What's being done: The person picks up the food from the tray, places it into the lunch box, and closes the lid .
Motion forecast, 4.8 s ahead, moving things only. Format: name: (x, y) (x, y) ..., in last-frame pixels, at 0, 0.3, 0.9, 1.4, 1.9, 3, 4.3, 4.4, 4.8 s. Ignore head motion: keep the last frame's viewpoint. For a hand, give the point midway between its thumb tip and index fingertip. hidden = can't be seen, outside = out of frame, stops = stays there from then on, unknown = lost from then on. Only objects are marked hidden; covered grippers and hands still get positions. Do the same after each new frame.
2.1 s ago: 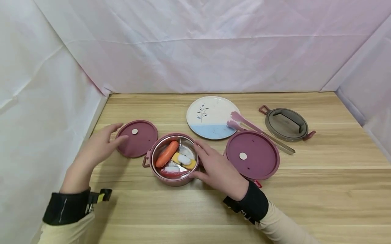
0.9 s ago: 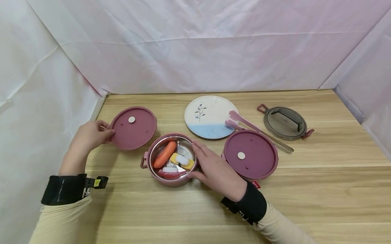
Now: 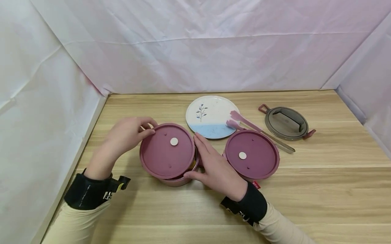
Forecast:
round purple inner lid with white valve: (167, 150) (170, 153) (173, 154) (172, 156) (174, 155) (175, 154) (172, 156) stops
left hand: (154, 131) (161, 131) (168, 133) (169, 133) (176, 145) (180, 152) (229, 159) (234, 159) (235, 158)
right hand: (187, 155) (188, 156) (190, 161) (191, 164) (190, 153) (189, 158) (261, 144) (269, 147) (272, 158)

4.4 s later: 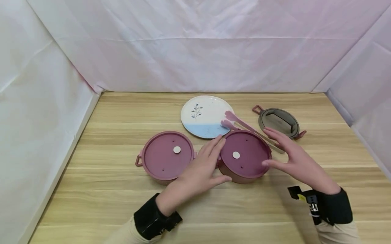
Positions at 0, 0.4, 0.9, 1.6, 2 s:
purple lidded lunch box tier: (245, 157) (246, 156) (246, 156) (246, 150) (227, 142)
left hand: (228, 159) (229, 157) (231, 156) (228, 149) (208, 143)
right hand: (262, 147) (265, 157) (262, 157) (265, 153) (250, 145)

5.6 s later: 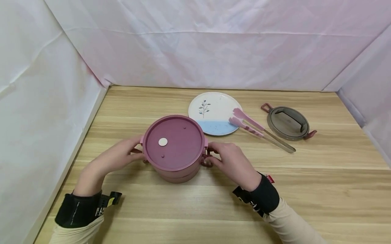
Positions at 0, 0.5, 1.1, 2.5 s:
left hand: (150, 150) (150, 152) (148, 152) (150, 132)
right hand: (204, 154) (203, 155) (202, 155) (236, 130)

